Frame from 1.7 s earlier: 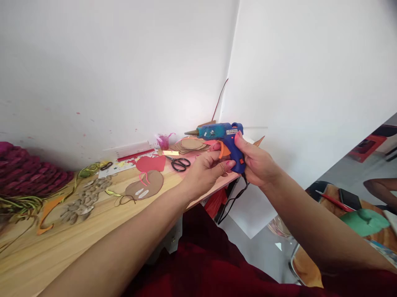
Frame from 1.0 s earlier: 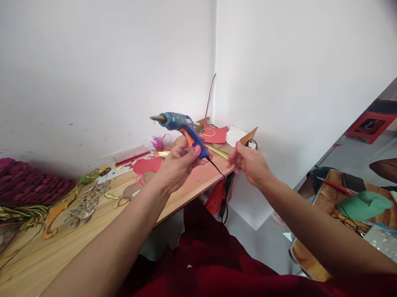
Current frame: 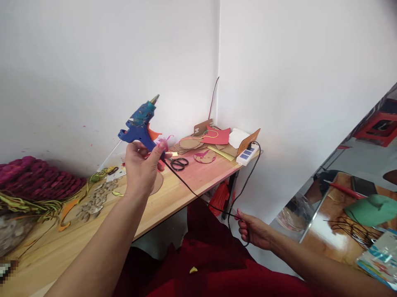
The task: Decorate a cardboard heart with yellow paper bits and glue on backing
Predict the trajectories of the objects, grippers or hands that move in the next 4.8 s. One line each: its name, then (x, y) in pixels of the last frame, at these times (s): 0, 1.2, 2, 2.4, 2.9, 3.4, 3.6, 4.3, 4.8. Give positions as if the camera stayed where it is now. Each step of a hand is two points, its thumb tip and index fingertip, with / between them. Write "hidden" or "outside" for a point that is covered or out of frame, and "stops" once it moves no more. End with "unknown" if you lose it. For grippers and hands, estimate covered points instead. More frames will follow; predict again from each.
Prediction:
blue hot glue gun: (140, 128) (141, 143) (134, 139) (157, 154) (156, 158) (168, 160) (169, 157) (146, 153) (151, 156)
left hand: (164, 145)/(146, 147) (144, 150)/(143, 154) (160, 159)/(154, 156) (174, 172)/(165, 171) (171, 174)/(163, 174) (179, 176)/(174, 174) (176, 175)/(172, 173) (158, 204)/(158, 187) (137, 186)/(139, 178)
right hand: (237, 209)/(237, 220) (238, 228)/(239, 245) (226, 208)/(227, 208) (230, 202)/(232, 203) (231, 193)/(233, 191) unknown

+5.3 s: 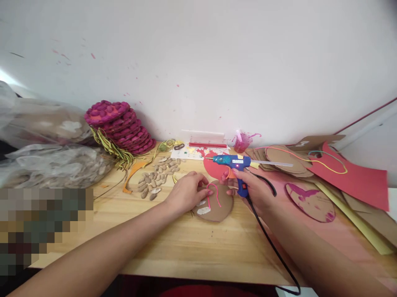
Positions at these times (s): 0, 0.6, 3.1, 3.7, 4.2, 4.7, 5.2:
blue hot glue gun: (237, 165) (242, 175) (243, 192) (242, 193) (243, 185) (243, 177) (249, 170)
short pink string: (213, 189) (215, 208) hidden hidden (219, 237) (204, 185) (209, 189)
left hand: (211, 190)/(208, 186) (210, 205)/(214, 209) unknown
right hand: (232, 169)/(228, 169) (239, 180)/(238, 187) (239, 203)/(246, 207) (240, 205)/(245, 208) unknown

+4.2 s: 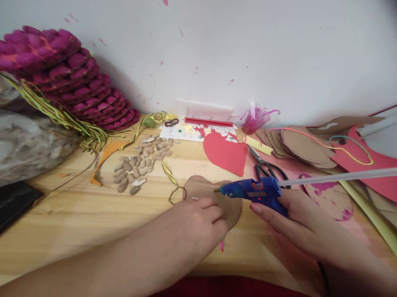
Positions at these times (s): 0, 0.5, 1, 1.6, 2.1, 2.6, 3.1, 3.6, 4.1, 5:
blue hot glue gun: (258, 181) (262, 172) (276, 165) (259, 161) (253, 159) (245, 167) (244, 168) (290, 203) (264, 200) (262, 198)
short pink string: (222, 245) (206, 181) (214, 189) (215, 196) (216, 191) (210, 174) (210, 175) (214, 175) stops
left hand: (219, 235)/(222, 235) (216, 180)/(209, 182) (225, 190)/(214, 188) (226, 200)/(218, 195) (226, 201)/(215, 185) (219, 180)/(207, 164) (219, 179)/(207, 165) (225, 179)/(214, 170) (223, 180)/(216, 172) (220, 178)/(215, 173)

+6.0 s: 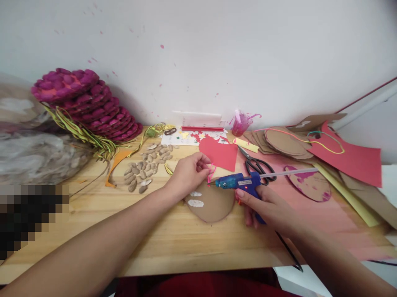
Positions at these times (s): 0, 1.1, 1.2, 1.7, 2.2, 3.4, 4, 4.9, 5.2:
left hand: (210, 170)/(210, 165) (208, 198)/(212, 188) (208, 198)/(211, 188) (208, 199)/(212, 189) (208, 200)/(209, 191) (207, 199)/(212, 188) stops
right hand: (235, 190)/(240, 199) (236, 186)/(245, 198) (237, 186)/(245, 197) (234, 187)/(244, 198) (234, 187)/(242, 199) (235, 186)/(241, 197) (237, 186)/(244, 197) (236, 186)/(244, 198) (234, 190)/(246, 208)

